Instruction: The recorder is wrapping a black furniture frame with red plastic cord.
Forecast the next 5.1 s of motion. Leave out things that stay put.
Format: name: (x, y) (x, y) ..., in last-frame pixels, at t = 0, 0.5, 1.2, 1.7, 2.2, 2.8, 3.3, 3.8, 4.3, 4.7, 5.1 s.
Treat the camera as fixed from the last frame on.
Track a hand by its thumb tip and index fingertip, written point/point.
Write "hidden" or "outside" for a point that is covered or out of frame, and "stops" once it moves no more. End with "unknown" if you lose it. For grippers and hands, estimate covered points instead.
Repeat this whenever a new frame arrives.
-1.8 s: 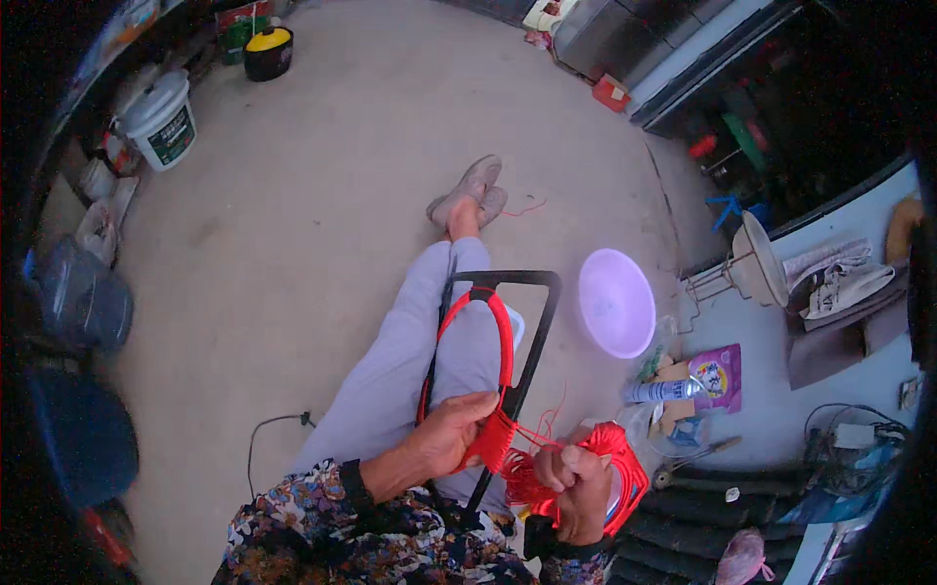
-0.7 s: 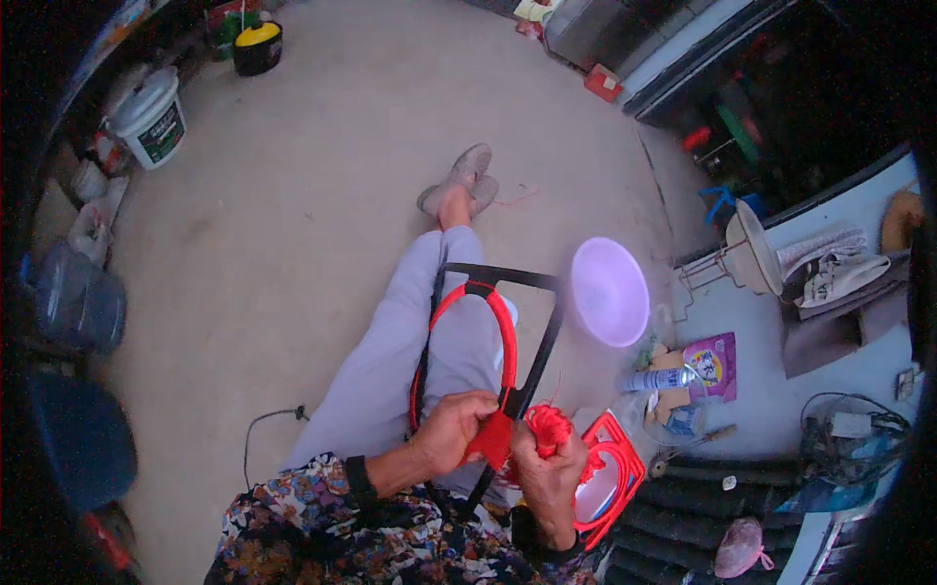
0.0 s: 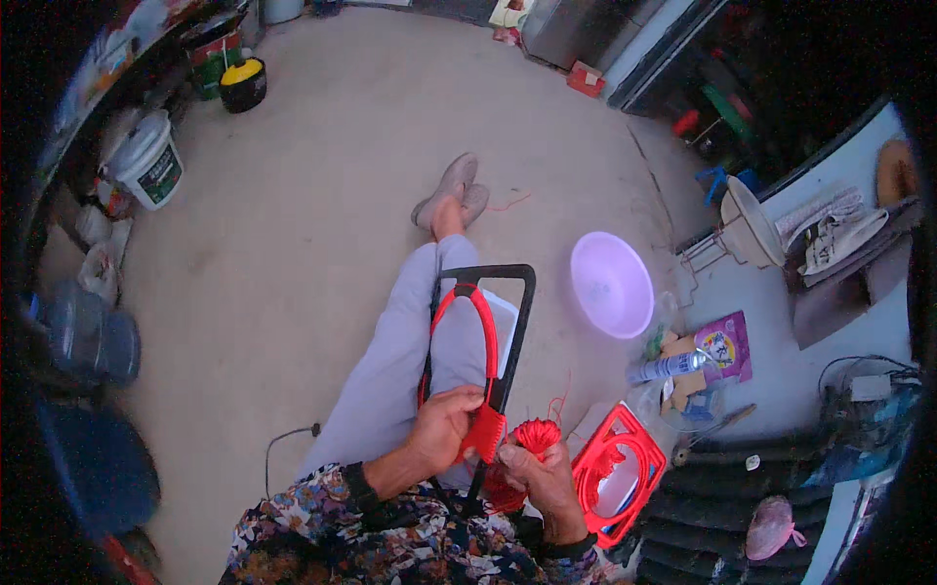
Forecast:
black frame with red-wrapped ring: (471, 374) (462, 357) (453, 371) (453, 371) (453, 371) (453, 371) (453, 371) (453, 371) (456, 371) (469, 373) (476, 374)
bundle of red plastic cord: (527, 450) (551, 441) (583, 395) (529, 397) (420, 336) (385, 380) (456, 374) (487, 389) (704, 498) (552, 470) (533, 446)
left hand: (476, 399)/(492, 398) (493, 439)/(504, 422) (421, 374)/(425, 354) (518, 399)/(534, 345) (454, 374)/(464, 334) (386, 393)/(397, 385) (454, 390)/(463, 380) (428, 402)/(433, 377) (462, 419)/(478, 396) (475, 419)/(486, 395) (484, 416)/(495, 388)
right hand: (511, 446)/(512, 450) (514, 458)/(518, 450) (562, 387)/(568, 372) (495, 386)/(534, 296) (481, 379)/(504, 311) (512, 381)/(497, 378) (485, 393)/(490, 374) (494, 407)/(492, 373) (772, 463)/(755, 472) (529, 468)/(537, 442) (506, 436)/(510, 453)

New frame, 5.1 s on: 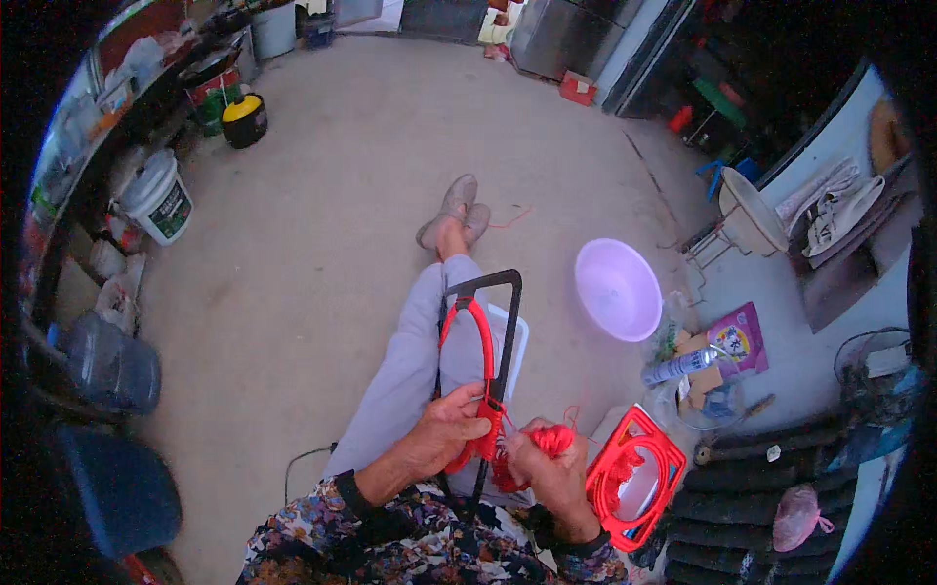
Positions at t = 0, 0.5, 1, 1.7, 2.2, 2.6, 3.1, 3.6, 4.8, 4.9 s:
black frame with red-wrapped ring: (477, 380) (472, 376) (455, 376) stops
bundle of red plastic cord: (536, 446) (485, 475) (544, 419) (446, 375) (425, 372) (443, 394) (602, 444) (573, 439) (661, 453) (705, 440)
left hand: (489, 421)/(499, 394) (476, 424)/(474, 389) (440, 385)/(448, 388) (442, 386)/(442, 389) (420, 379)/(416, 385) (436, 402)/(427, 405) (466, 399)/(458, 402) (450, 398)/(459, 394) (457, 399)/(471, 409) (456, 400)/(470, 411)
right hand: (509, 437)/(514, 454) (450, 478)/(467, 476) (502, 433)/(520, 387) (448, 403)/(449, 354) (465, 399)/(466, 366) (458, 417)/(451, 385) (656, 383)/(625, 401) (554, 449)/(556, 433) (738, 411)/(716, 428) (769, 410)/(749, 425)

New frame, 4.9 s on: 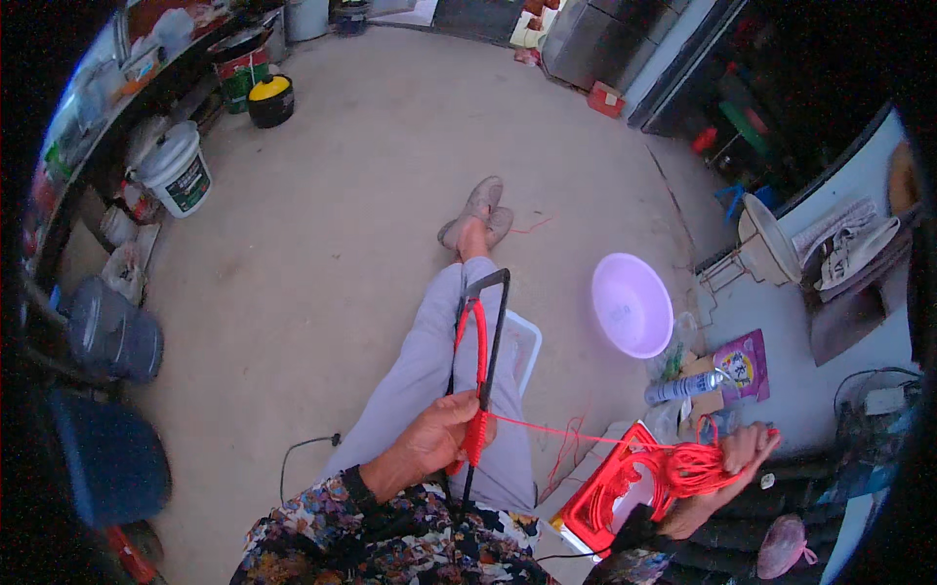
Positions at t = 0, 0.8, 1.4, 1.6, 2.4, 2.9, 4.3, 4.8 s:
bundle of red plastic cord: (709, 462) (494, 377) (409, 417) (390, 376) (592, 413) (703, 479) (394, 474) (472, 493)
left hand: (473, 404)/(485, 417) (535, 400)/(531, 354) (420, 435)/(421, 420) (417, 395)/(426, 375) (461, 413)/(476, 398) (468, 408)/(486, 402) (465, 423)/(478, 391) (463, 402)/(464, 400)
right hand: (772, 438)/(752, 450) (485, 393)/(520, 292) (588, 402)/(574, 370) (530, 391)/(518, 378) (600, 426)/(596, 409) (722, 473)/(724, 446) (380, 502)/(376, 489) (456, 513)/(448, 481)

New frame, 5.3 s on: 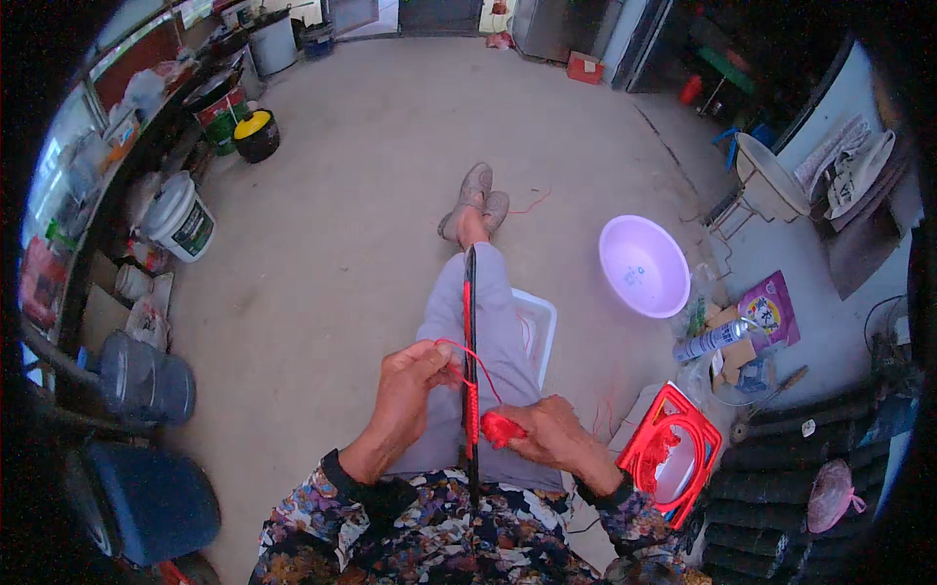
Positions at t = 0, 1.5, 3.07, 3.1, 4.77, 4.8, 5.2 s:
black frame with red-wrapped ring: (471, 369) (471, 369) (493, 365) (493, 365) (470, 369) stops
bundle of red plastic cord: (504, 429) (623, 366) (560, 430) (560, 430) (446, 368) (428, 376) (422, 459)
left hand: (446, 352)/(455, 362) (442, 349)/(437, 362) (481, 376)/(502, 386) (481, 377)/(501, 387) (482, 381)/(461, 344) (461, 386)/(449, 355) (419, 514)/(440, 489)
right hand: (509, 438)/(502, 414) (666, 320)/(636, 339) (550, 422)/(566, 430) (549, 423)/(564, 430) (467, 384)/(490, 299) (469, 394)/(481, 318) (573, 390)/(556, 380)

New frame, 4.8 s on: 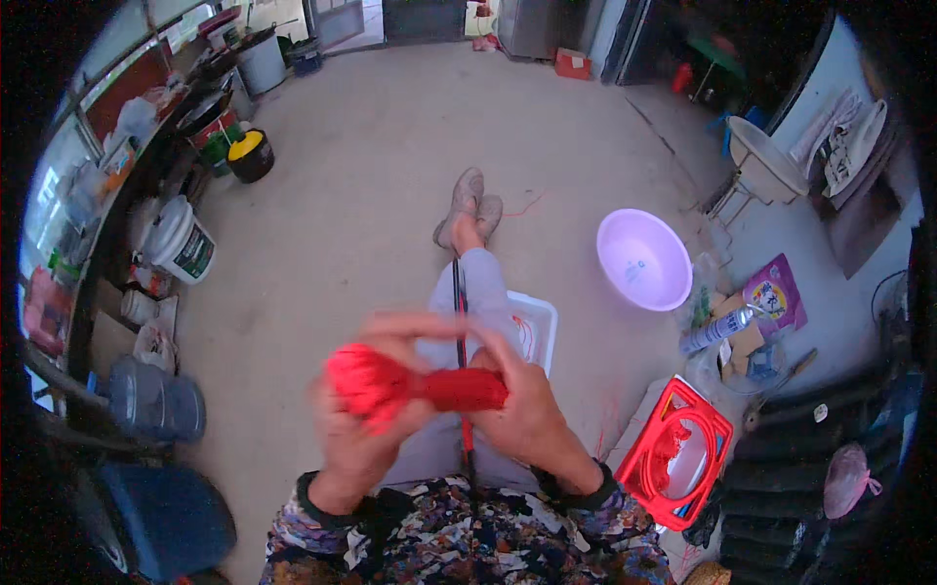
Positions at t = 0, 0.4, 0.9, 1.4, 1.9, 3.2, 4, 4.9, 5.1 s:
black frame with red-wrapped ring: (463, 358) (463, 358) (463, 358) (463, 358) (463, 358) (448, 363) (442, 373) (487, 361) (481, 360)
bundle of red plastic cord: (410, 386) (411, 467) (207, 340) (434, 399) (473, 375) (551, 427) (508, 503) (615, 431) (593, 410)
left hand: (431, 395)/(422, 366) (410, 520)/(430, 496) (159, 311)/(172, 297) (443, 405)/(453, 396) (468, 392)/(467, 342) (471, 393)/(491, 381) (499, 413)/(509, 377) (554, 393)/(572, 391) (551, 395)/(573, 403)
right hand: (457, 401)/(464, 325) (560, 393)/(542, 383) (570, 348)/(575, 352) (503, 385)/(497, 380) (476, 392)/(474, 376) (548, 409)/(546, 402) (477, 528)/(485, 510) (607, 399)/(609, 398) (570, 395)/(577, 417)

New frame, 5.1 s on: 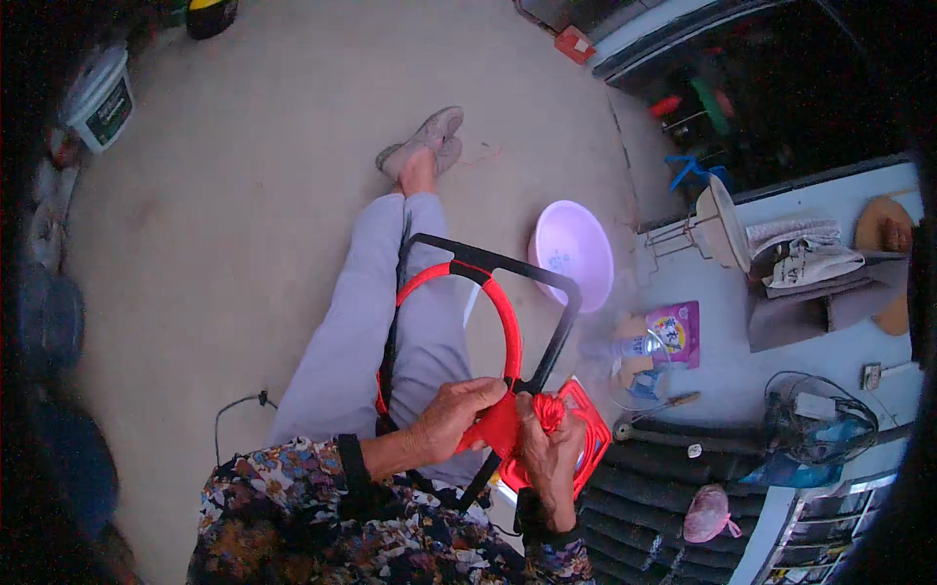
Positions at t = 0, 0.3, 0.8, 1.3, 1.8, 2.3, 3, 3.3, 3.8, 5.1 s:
black frame with red-wrapped ring: (461, 358) (467, 361) (470, 361) (466, 370) (468, 361) (465, 361) (418, 338) (381, 330) (368, 331) (447, 361)
bundle of red plastic cord: (545, 421) (561, 430) (563, 431) (545, 453) (538, 446) (538, 453) (463, 415) (391, 442) (399, 457) (497, 432)
left hand: (497, 390)/(514, 401) (503, 390)/(514, 399) (504, 396)/(511, 405) (496, 416)/(499, 423) (490, 406)/(497, 421) (489, 398)/(497, 415) (396, 354)/(418, 363) (353, 359)/(378, 362) (340, 362)/(366, 361) (443, 381)/(458, 384)
right hand: (525, 401)/(526, 423) (541, 409)/(536, 427) (538, 413)/(537, 424) (523, 434)/(524, 444) (519, 424)/(516, 433) (525, 431)/(524, 429) (429, 414)/(435, 396) (368, 448)/(377, 421) (378, 455)/(388, 434) (471, 426)/(477, 428)

